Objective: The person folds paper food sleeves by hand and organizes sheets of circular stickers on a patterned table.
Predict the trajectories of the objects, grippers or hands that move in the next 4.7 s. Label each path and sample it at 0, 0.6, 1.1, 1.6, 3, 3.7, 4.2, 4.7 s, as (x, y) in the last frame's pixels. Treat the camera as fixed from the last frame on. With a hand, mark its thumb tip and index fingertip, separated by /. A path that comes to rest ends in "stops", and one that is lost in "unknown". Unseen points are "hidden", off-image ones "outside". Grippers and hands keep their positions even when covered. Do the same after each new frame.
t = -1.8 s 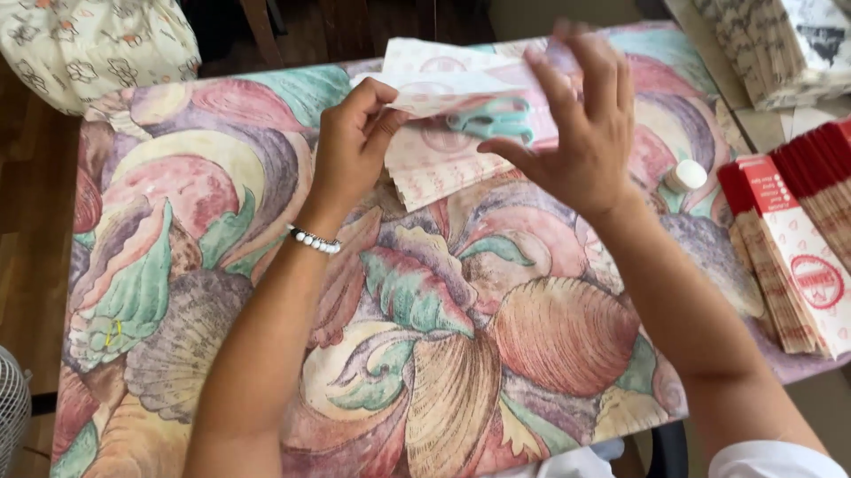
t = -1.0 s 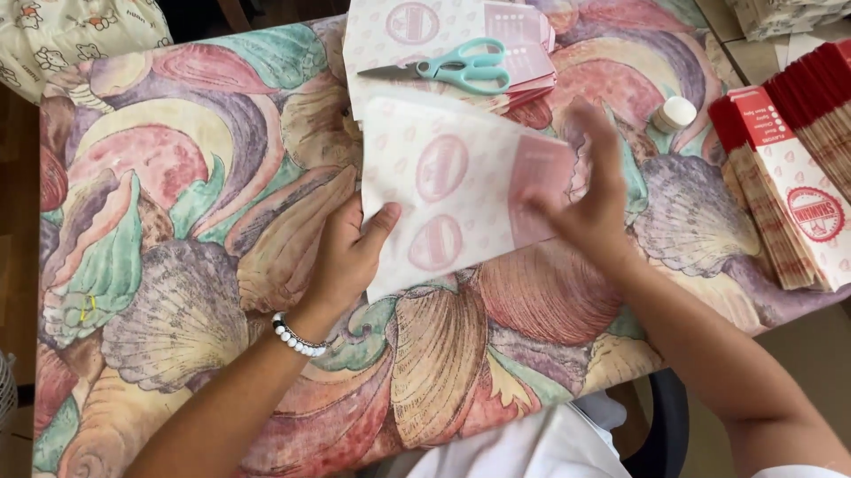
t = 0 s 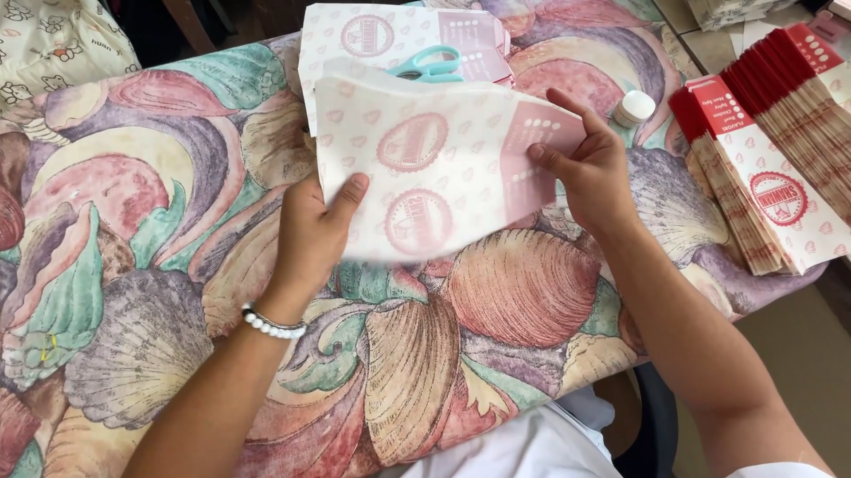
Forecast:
white and red printed paper sleeve: (445, 166) (452, 151) (445, 149) (429, 155) (483, 266) stops
left hand: (365, 164)/(366, 182) (376, 188)/(372, 165) (371, 178)/(382, 195) (375, 198)/(383, 182) (392, 203)/(402, 208) stops
right hand: (527, 152)/(552, 95) (522, 154)/(537, 103) (522, 155)/(557, 89) (432, 92)/(432, 90) (431, 203)/(427, 200) (434, 202)/(430, 200) (435, 202)/(434, 200) (452, 204)/(454, 206)

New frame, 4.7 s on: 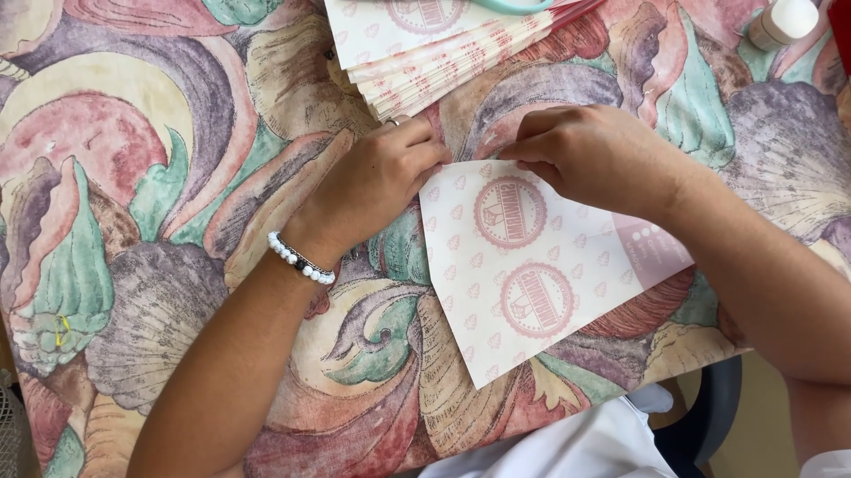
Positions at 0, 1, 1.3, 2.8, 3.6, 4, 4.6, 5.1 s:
left hand: (443, 167)/(444, 168) (433, 157)/(436, 166) (437, 169)/(448, 167) (433, 187)/(437, 179) (452, 218)/(476, 173) (452, 216)/(495, 163) (464, 224)/(503, 173) (477, 246)/(517, 196)
right hand: (519, 166)/(521, 168) (552, 178)/(525, 161) (565, 171)/(514, 163) (543, 175)/(464, 168) (633, 152)/(574, 153) (649, 173)/(575, 156) (638, 173)/(547, 161) (659, 171)/(601, 157)

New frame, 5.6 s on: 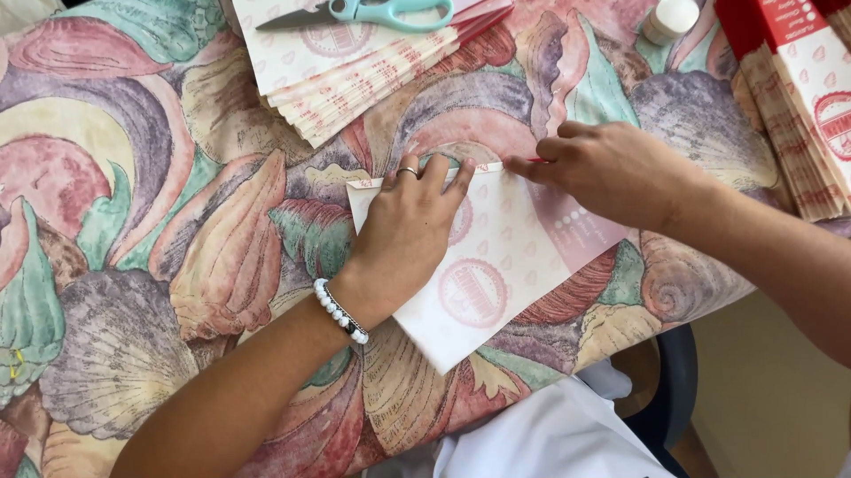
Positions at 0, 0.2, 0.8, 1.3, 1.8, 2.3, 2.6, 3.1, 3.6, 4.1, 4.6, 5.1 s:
white and red printed paper sleeve: (489, 246) (487, 249) (487, 249) (487, 250) (485, 246) (477, 248) (477, 251) (479, 252) (483, 248) (484, 225) (537, 119) (573, 236)
left hand: (442, 206)/(470, 163) (442, 214)/(468, 164) (446, 213)/(481, 165) (448, 211)/(479, 164) (450, 210)/(477, 163) (418, 232)/(414, 175) (426, 235)/(432, 174) (438, 229)/(444, 174) (454, 212)/(476, 167) (466, 205)/(455, 162) (460, 187)/(475, 146) (311, 283)/(398, 190)
right hand: (563, 169)/(506, 158) (569, 164)/(510, 156) (583, 163)/(520, 156) (585, 175)/(535, 157) (593, 160)/(562, 142) (539, 191)/(512, 166) (533, 196)/(505, 166) (547, 196)/(531, 171) (548, 196)/(508, 171) (575, 166)/(545, 116) (654, 208)/(649, 67) (627, 228)/(633, 223)

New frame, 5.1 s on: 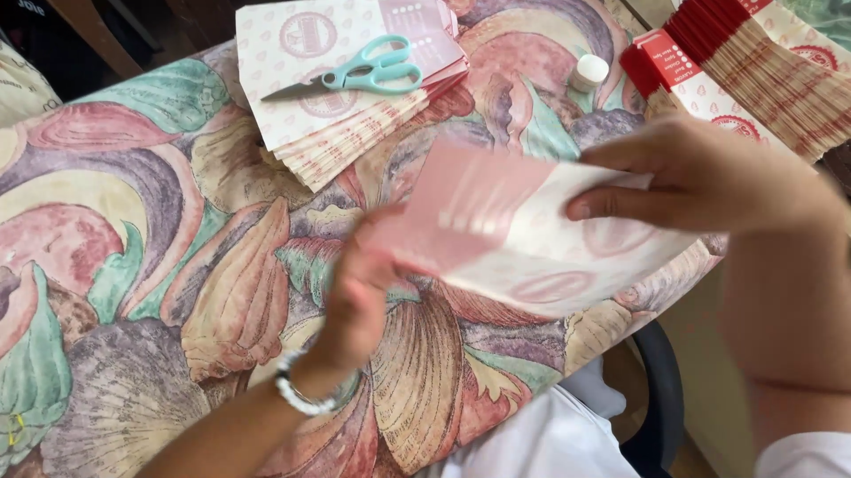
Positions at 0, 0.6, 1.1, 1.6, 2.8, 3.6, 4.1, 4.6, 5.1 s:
white and red printed paper sleeve: (545, 226) (539, 231) (498, 232) (521, 246) (507, 253) stops
left hand: (351, 279)/(404, 210) (438, 242)/(435, 235) (394, 239)/(396, 227) (422, 304)/(430, 289) (411, 310)/(416, 302) (401, 307)/(416, 299) (414, 321)/(420, 301) (410, 309)/(425, 303) (416, 317)/(428, 302)
right hand: (584, 218)/(588, 217) (503, 214)/(517, 194) (457, 337)/(448, 315) (451, 337)/(436, 312) (494, 304)/(478, 290) (473, 310)/(472, 296) (524, 296)/(507, 284) (545, 295)/(524, 282) (545, 295)/(536, 280)

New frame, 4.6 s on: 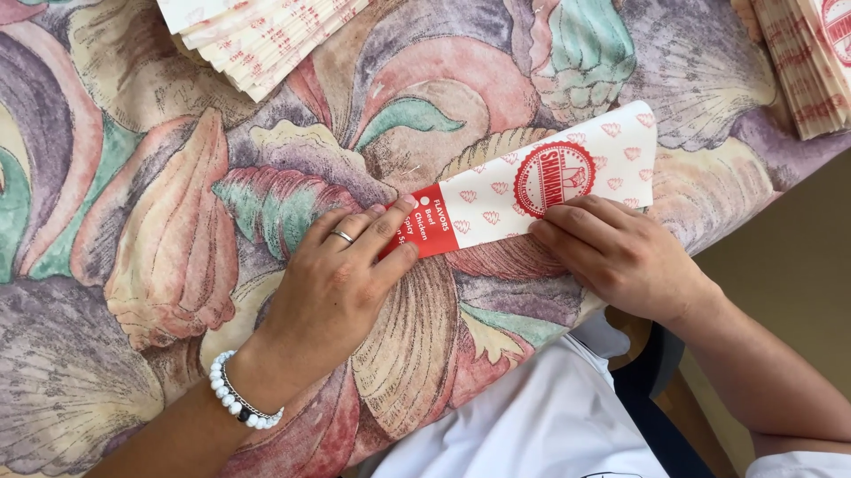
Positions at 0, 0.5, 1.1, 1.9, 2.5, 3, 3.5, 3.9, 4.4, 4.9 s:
left hand: (388, 259)/(409, 251) (397, 267)/(412, 250) (394, 265)/(412, 253) (409, 270)/(458, 251) (423, 253)/(469, 236) (432, 248)/(480, 204) (422, 258)/(474, 211) (406, 270)/(428, 207) (406, 267)/(423, 211) (417, 262)/(429, 217)
right hand: (560, 241)/(535, 223) (560, 241)/(551, 220) (454, 202)/(429, 188) (549, 242)/(538, 225) (607, 234)/(593, 216) (522, 207)/(481, 178) (611, 134)/(581, 120) (597, 135)/(582, 118) (600, 135)/(609, 131) (613, 151)/(611, 74)

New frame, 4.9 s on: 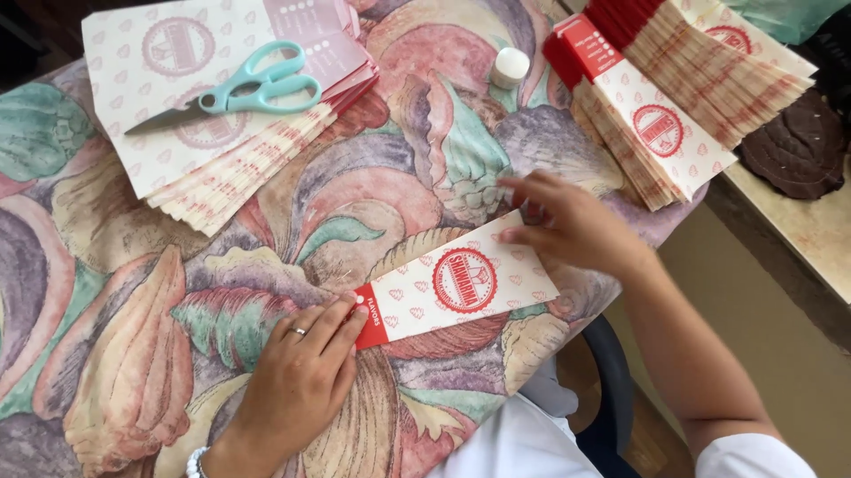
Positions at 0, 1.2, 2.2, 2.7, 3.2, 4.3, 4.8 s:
white and red printed paper sleeve: (436, 291) (588, 98) stops
left hand: (357, 352)/(364, 311) (205, 190)/(195, 172) (138, 163)/(145, 165) (126, 179)/(102, 148) (140, 182)/(100, 168) (119, 155)/(119, 158) (141, 175)/(87, 118)
right hand: (503, 241)/(495, 182) (346, 133)/(335, 94) (164, 161)/(176, 160) (166, 159)/(169, 155) (164, 178)/(160, 168) (160, 168)/(159, 157) (154, 151)/(173, 156)

